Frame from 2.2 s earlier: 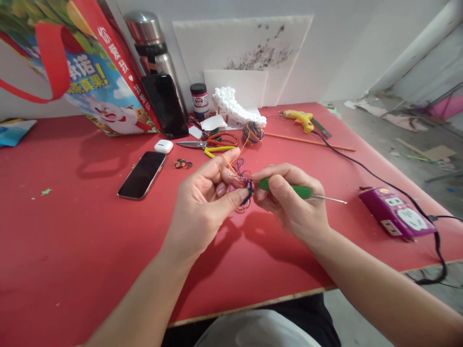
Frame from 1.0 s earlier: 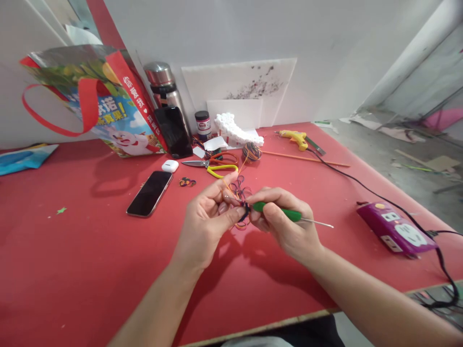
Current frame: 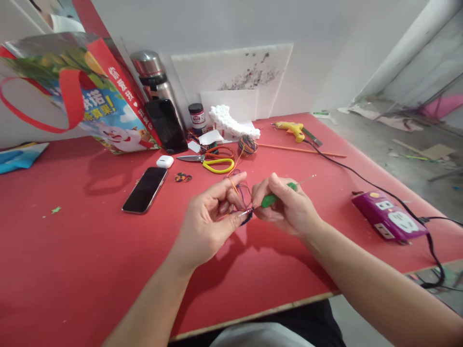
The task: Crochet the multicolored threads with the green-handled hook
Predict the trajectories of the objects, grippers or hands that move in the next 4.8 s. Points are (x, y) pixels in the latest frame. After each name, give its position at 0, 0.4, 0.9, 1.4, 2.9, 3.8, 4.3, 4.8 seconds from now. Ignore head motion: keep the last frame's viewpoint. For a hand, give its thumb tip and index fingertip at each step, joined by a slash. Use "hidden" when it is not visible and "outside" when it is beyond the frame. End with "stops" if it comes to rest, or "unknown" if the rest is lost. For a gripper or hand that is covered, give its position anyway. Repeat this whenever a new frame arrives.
green-handled crochet hook: (279, 195) (285, 192) (285, 192) (285, 191) (267, 215) (266, 226) (268, 222) (281, 203)
multicolored thread crochet piece: (245, 214) (248, 216) (247, 213) (246, 213) (239, 207) (238, 211) (237, 213) (237, 221)
left hand: (257, 211)/(252, 191) (256, 213)/(255, 178) (258, 214)/(252, 179) (255, 214)/(253, 178) (253, 201)/(239, 171) (253, 203)/(241, 170) (249, 212)/(241, 172) (248, 214)/(254, 177)
right hand: (266, 174)/(255, 209) (269, 170)/(257, 209) (268, 172)/(258, 210) (271, 168)/(261, 205) (247, 212)/(237, 197) (244, 225)/(235, 205) (246, 230)/(238, 209) (263, 196)/(258, 210)

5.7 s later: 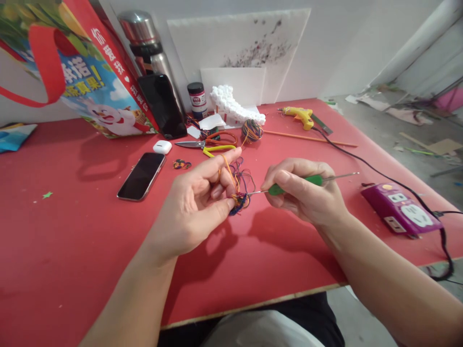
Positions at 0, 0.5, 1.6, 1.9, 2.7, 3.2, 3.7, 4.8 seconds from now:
green-handled crochet hook: (295, 185) (292, 186) (276, 209) (261, 218) (271, 219) (286, 211) (295, 189) (293, 186)
multicolored thread crochet piece: (239, 201) (236, 197) (238, 194) (236, 193) (234, 189) (234, 188) (244, 195) (245, 190)
left hand: (245, 197)/(254, 168) (238, 195)/(245, 178) (247, 187)/(237, 161) (248, 183)/(237, 155) (235, 179)/(230, 141) (229, 186)/(243, 148) (233, 202)/(276, 188) (256, 186)/(246, 162)
right hand: (271, 172)/(265, 189) (267, 172)/(262, 188) (245, 208)/(241, 197) (238, 205)/(233, 192) (244, 205)/(236, 201) (253, 194)/(250, 208) (255, 183)/(273, 205) (273, 178)/(267, 182)

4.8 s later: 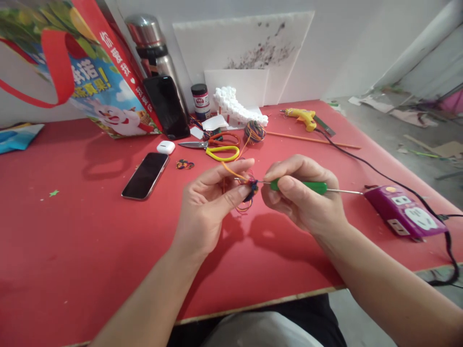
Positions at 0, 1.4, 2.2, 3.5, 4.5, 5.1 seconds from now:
green-handled crochet hook: (298, 186) (289, 186) (284, 188) (286, 198) (315, 189) (295, 185)
left hand: (261, 186)/(252, 162) (264, 188)/(243, 160) (258, 178)/(238, 144) (265, 185)/(236, 137) (254, 182)/(239, 142) (267, 186)/(246, 148)
right hand: (279, 178)/(271, 182) (272, 177)/(263, 177) (271, 180)/(257, 177) (265, 202)/(251, 183) (294, 184)/(276, 181) (286, 174)/(269, 180)

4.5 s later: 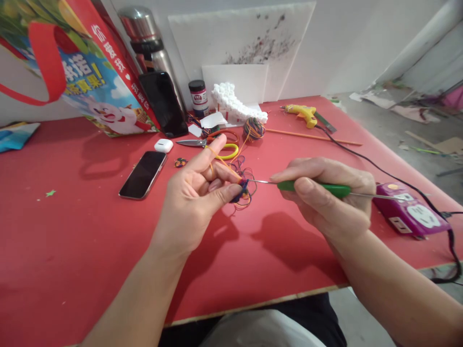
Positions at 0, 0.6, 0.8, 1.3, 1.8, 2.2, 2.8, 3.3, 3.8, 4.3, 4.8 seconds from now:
green-handled crochet hook: (314, 188) (294, 184) (287, 180) (283, 183) (276, 203) (279, 201) (277, 197) (275, 201) (277, 204) (289, 188) (301, 185)
multicolored thread crochet piece: (242, 191) (251, 191) (247, 187) (245, 187) (245, 195) (244, 184) (243, 182) (244, 188) (246, 189) (249, 201) (244, 193)
left hand: (251, 181)/(236, 140) (264, 185)/(243, 146) (258, 176)/(236, 143) (256, 179)/(239, 147) (258, 184)/(242, 145) (265, 180)/(243, 149) (255, 178)/(235, 149) (252, 180)/(235, 153) (263, 183)/(240, 150) (265, 195)/(255, 153) (255, 185)/(246, 150)
right hand: (293, 183)/(274, 180) (284, 172)/(267, 179) (276, 169)/(260, 178) (270, 174)/(253, 174) (252, 206)/(237, 176) (259, 197)/(244, 172) (259, 194)/(245, 174) (255, 198)/(244, 177) (255, 201)/(246, 179) (277, 169)/(261, 196) (283, 168)/(268, 187)

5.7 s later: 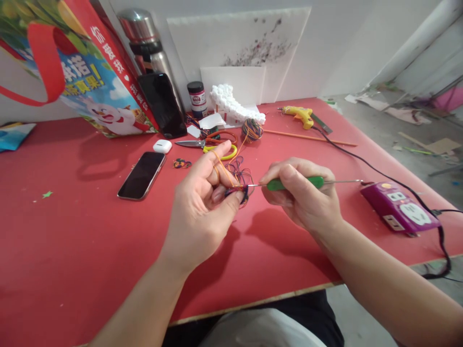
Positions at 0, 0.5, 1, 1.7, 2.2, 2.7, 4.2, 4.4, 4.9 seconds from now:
green-handled crochet hook: (295, 183) (288, 196) (282, 201) (276, 192) (287, 204) (289, 204) (287, 208) (284, 209) (280, 206)
multicolored thread crochet piece: (241, 193) (245, 189) (241, 193) (230, 191) (242, 195) (243, 189) stops
left hand: (253, 187)/(239, 145) (258, 184)/(235, 146) (258, 175)/(245, 175) (245, 172)/(229, 171) (254, 181)/(248, 170) (256, 183)/(239, 153) (259, 181)/(239, 175) (261, 181)/(239, 179) (263, 183)/(246, 162)
right hand: (278, 166)/(263, 185) (264, 195)/(254, 184) (248, 205)/(250, 184) (233, 199)/(243, 210) (258, 204)/(253, 190) (264, 196)/(254, 187) (258, 197)/(246, 192) (257, 197)/(243, 194) (256, 196)/(247, 189)

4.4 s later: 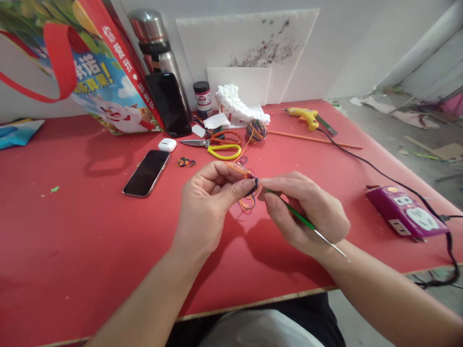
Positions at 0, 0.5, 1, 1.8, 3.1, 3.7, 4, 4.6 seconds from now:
green-handled crochet hook: (291, 209) (287, 206) (283, 203) (282, 207) (264, 203) (263, 202) (267, 189) (265, 181)
multicolored thread crochet piece: (251, 188) (252, 188) (250, 187) (248, 187) (232, 184) stops
left hand: (269, 180)/(246, 178) (271, 183)/(252, 162) (273, 179)/(249, 162) (270, 179)/(249, 157) (239, 179)/(235, 157) (246, 179)/(238, 156) (242, 180)/(236, 157) (240, 180)/(234, 156)
right hand: (263, 196)/(250, 193) (262, 196)/(254, 188) (260, 194)/(257, 185) (259, 196)/(254, 189) (246, 195)/(238, 187) (246, 195)/(240, 182) (254, 184)/(247, 177) (260, 170)/(248, 173)

